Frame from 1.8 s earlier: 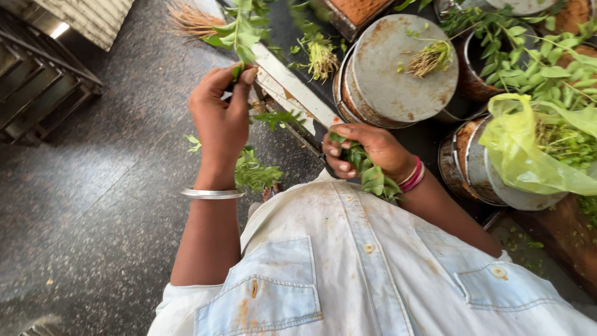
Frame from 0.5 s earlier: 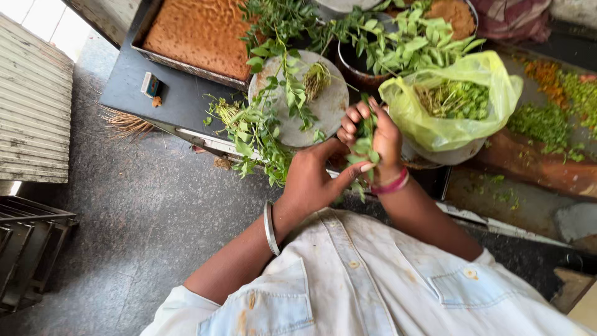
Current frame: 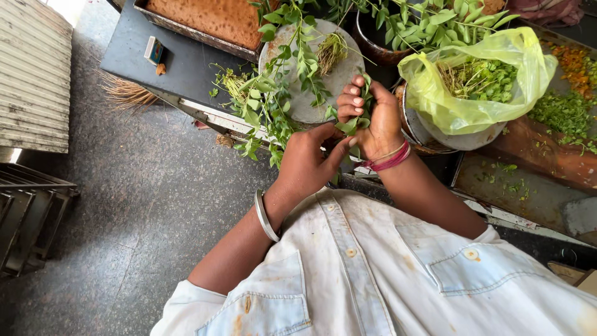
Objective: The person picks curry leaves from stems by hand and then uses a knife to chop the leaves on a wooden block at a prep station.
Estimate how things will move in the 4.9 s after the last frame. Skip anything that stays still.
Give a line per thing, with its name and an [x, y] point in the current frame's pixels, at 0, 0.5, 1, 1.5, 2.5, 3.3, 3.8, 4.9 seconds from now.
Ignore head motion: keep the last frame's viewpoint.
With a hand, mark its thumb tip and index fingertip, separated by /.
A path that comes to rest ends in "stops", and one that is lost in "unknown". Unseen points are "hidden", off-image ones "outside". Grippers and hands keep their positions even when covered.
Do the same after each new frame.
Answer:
bunch of loose curry leaves: [359, 107] [369, 110] [375, 123] [322, 147] [366, 186] [547, 176] [545, 183] [545, 183]
thin green curry stem: hidden [339, 129] [339, 114] [314, 123] hidden [466, 155] [468, 168] hidden
left hand: [351, 144]/[342, 141] [344, 138]/[337, 135] [326, 115]/[326, 113] [307, 129]/[295, 128] [269, 103]/[262, 113] [453, 167]/[446, 177] [471, 184]/[464, 181] [462, 192]/[459, 180]
right hand: [367, 77]/[363, 85] [376, 86]/[366, 89] [382, 104]/[370, 103] [328, 108]/[306, 133] [360, 164]/[360, 184] [548, 163]/[535, 159] [540, 174]/[547, 167] [472, 189]/[466, 182]

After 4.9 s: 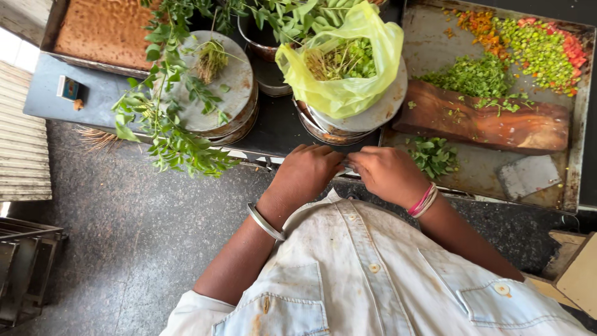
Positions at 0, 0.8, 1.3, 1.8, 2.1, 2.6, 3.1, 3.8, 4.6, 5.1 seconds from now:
leafy curry branch: [163, 93] [163, 93] [163, 93] [163, 93] [163, 93] [163, 93] [146, 84] [140, 59] [122, 107] [58, 191]
thin green curry stem: hidden hidden [281, 116] [241, 88] stops
left hand: [343, 169]/[340, 159] [244, 137]/[255, 146] [287, 144]/[298, 142] [415, 154]/[419, 148] [403, 139]/[396, 122] [244, 166]/[249, 155] [156, 174]/[167, 164] [167, 82]/[187, 90] [132, 146]/[133, 132] [60, 210]/[72, 201]
right hand: [356, 164]/[351, 158] [340, 135]/[332, 127] [317, 145]/[295, 127] [499, 167]/[490, 163] [472, 145]/[462, 143] [254, 159]/[246, 154] [112, 37]/[131, 38] [193, 103]/[180, 82] [145, 154]/[140, 153] [154, 167]/[177, 170]

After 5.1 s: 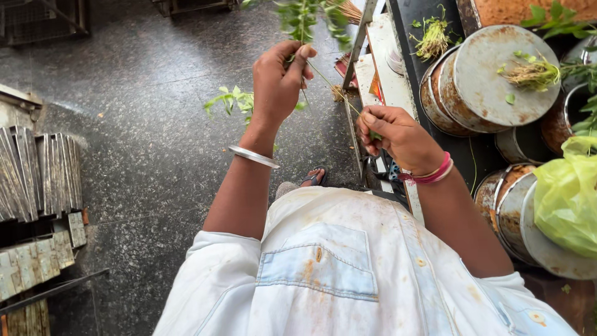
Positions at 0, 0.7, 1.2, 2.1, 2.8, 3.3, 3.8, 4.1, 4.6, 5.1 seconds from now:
leafy curry branch: [303, 28] [303, 59] [317, 60] [336, 83] [365, 109] [404, 126] [456, 148] [463, 145] [447, 103] [448, 47]
left hand: [303, 45]/[310, 50] [307, 43]/[321, 44] [334, 86]/[337, 69] [349, 77]/[353, 81] [357, 62]/[362, 70] unknown
right hand: [368, 116]/[370, 135] [314, 104]/[315, 99] [335, 93]/[334, 97] [351, 92]/[345, 91] [394, 174]/[386, 185] [503, 335]/[490, 326] outside [514, 243]/[517, 240] [438, 141]/[445, 129] [443, 208]/[443, 210]

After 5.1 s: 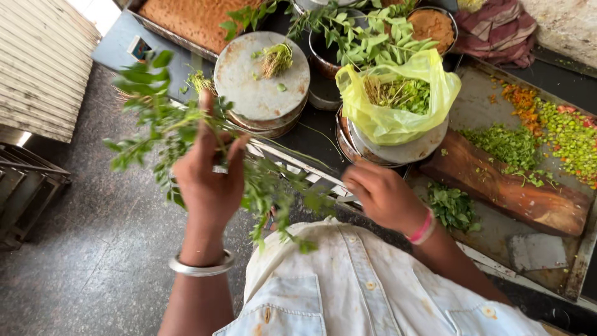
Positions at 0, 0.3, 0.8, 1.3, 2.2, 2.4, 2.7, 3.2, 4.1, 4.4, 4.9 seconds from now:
leafy curry branch: [201, 135] [127, 67] [345, 69] [398, 68] stops
bunch of loose curry leaves: [452, 207] [452, 207] [452, 207] [452, 207] [452, 207] [465, 217] [457, 214] [460, 213] [441, 207] [455, 212] [442, 208]
left hand: [242, 135]/[198, 93] [215, 47]/[202, 1] [363, 41]/[363, 15] [449, 237]/[455, 224] [433, 227]/[461, 211] [437, 226]/[470, 204] [449, 221]/[470, 201] [456, 225]/[470, 201] [435, 216]/[450, 194] [435, 217]/[450, 192] [438, 206]/[448, 195]
right hand: [349, 185]/[351, 185] [402, 194]/[398, 206] [461, 213]/[451, 219] [498, 220]/[489, 208] [503, 252]/[510, 245] [479, 235]/[497, 221] [469, 224]/[478, 200] [484, 231]/[484, 207] [452, 225]/[466, 197] [474, 230]/[490, 203] [456, 217]/[458, 201]

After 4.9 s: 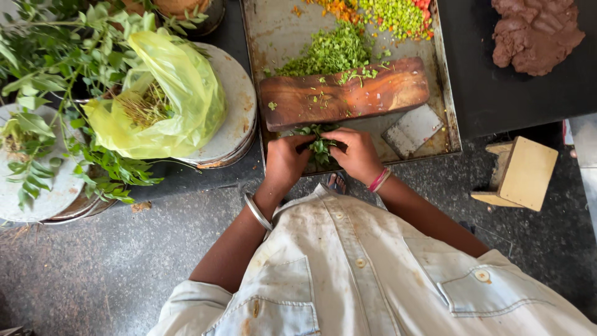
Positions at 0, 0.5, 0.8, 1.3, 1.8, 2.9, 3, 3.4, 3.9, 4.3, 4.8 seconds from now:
bunch of loose curry leaves: [319, 146] [318, 130] [311, 128] [312, 102] [312, 95] [294, 99] [296, 99] [308, 97] [321, 87] [318, 82] [311, 88]
long knife with red handle: hidden hidden hidden hidden hidden outside outside outside outside outside [350, 73]
left hand: [308, 150]/[311, 134] [322, 136]/[311, 124] [300, 120]/[296, 111] [298, 103]/[301, 99] [301, 107]/[307, 99] [283, 106]/[287, 103] [282, 105]/[287, 100] [299, 114]/[296, 113] [317, 108]/[308, 103] [303, 103]/[306, 95] [304, 106]/[308, 94]
right hand: [331, 148]/[323, 134] [333, 131]/[322, 118] [320, 131]/[308, 109] [315, 99]/[312, 91] [327, 97]/[311, 87] [305, 104]/[298, 83] [309, 104]/[297, 82] [306, 100]/[304, 69] outside outside [386, 118]/[385, 104]

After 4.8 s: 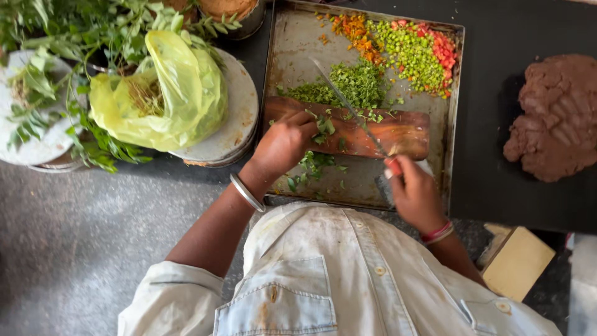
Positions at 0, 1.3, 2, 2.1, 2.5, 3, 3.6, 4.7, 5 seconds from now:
long knife with red handle: [362, 123] [325, 123] [322, 140] [318, 127] [320, 124] [319, 141] [315, 119] [306, 120] [312, 137]
left hand: [312, 140]/[319, 130] [316, 139]/[318, 132] [314, 135]/[315, 131] [314, 135]/[315, 132] [314, 135]/[313, 128] [313, 140]/[314, 134] [305, 138]/[310, 132] stops
right hand: [389, 172]/[391, 158] [334, 160]/[346, 162] [335, 191]/[349, 191] [321, 166]/[336, 162] [328, 164]/[340, 168] [328, 183]/[342, 186] [319, 163]/[332, 168] [317, 162]/[329, 166] [326, 184]/[341, 184]

